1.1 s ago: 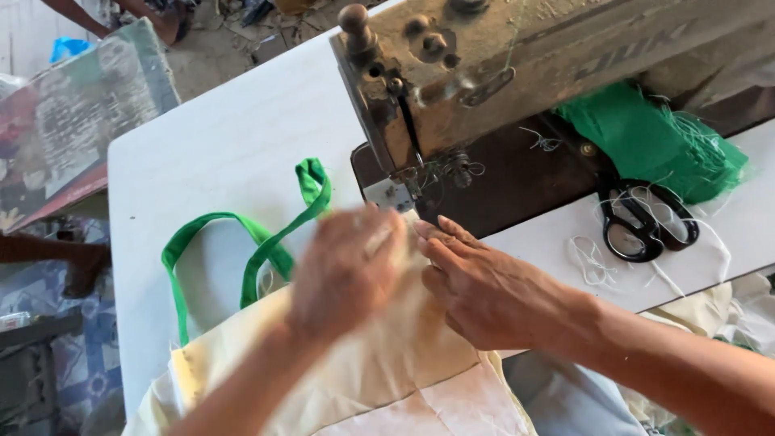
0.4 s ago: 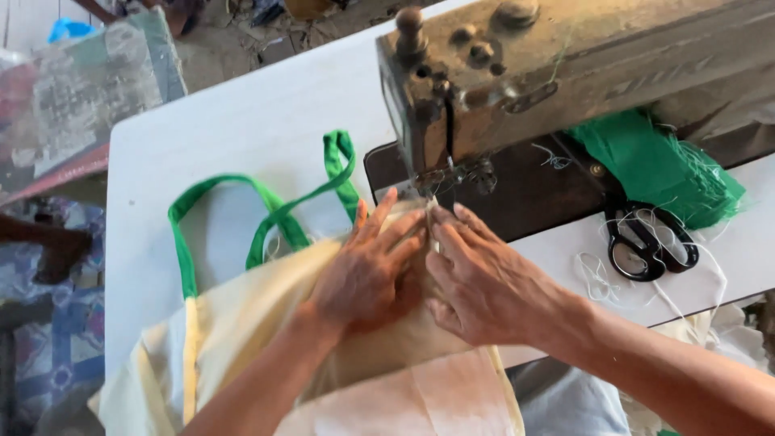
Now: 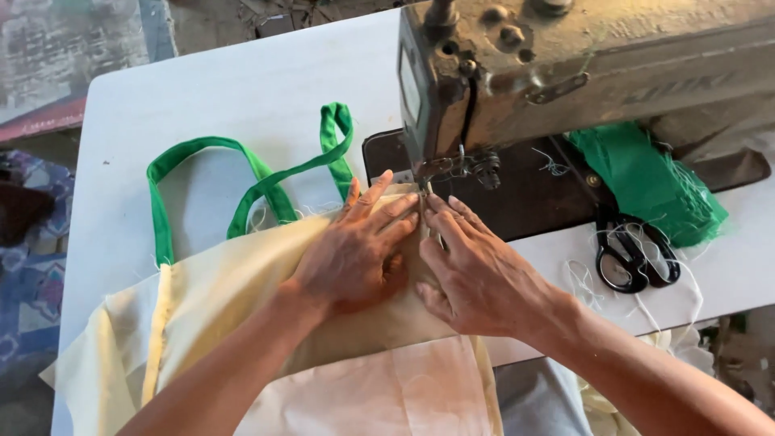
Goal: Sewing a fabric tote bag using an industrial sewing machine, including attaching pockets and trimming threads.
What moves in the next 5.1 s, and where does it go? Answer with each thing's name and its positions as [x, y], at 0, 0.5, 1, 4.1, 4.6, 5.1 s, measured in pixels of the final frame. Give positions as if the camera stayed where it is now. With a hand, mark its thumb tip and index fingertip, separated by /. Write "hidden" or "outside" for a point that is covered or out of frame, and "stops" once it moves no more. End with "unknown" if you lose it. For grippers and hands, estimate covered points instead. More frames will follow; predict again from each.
cream tote bag with green handles and white pocket: [312, 345] [310, 347] [309, 329] hidden [304, 348] [295, 330]
left hand: [398, 252]/[417, 218] [401, 259]/[434, 216] [396, 243]/[432, 202] unknown
right hand: [421, 285]/[428, 245] [451, 235]/[454, 204] [689, 206]/[732, 160] outside outside outside

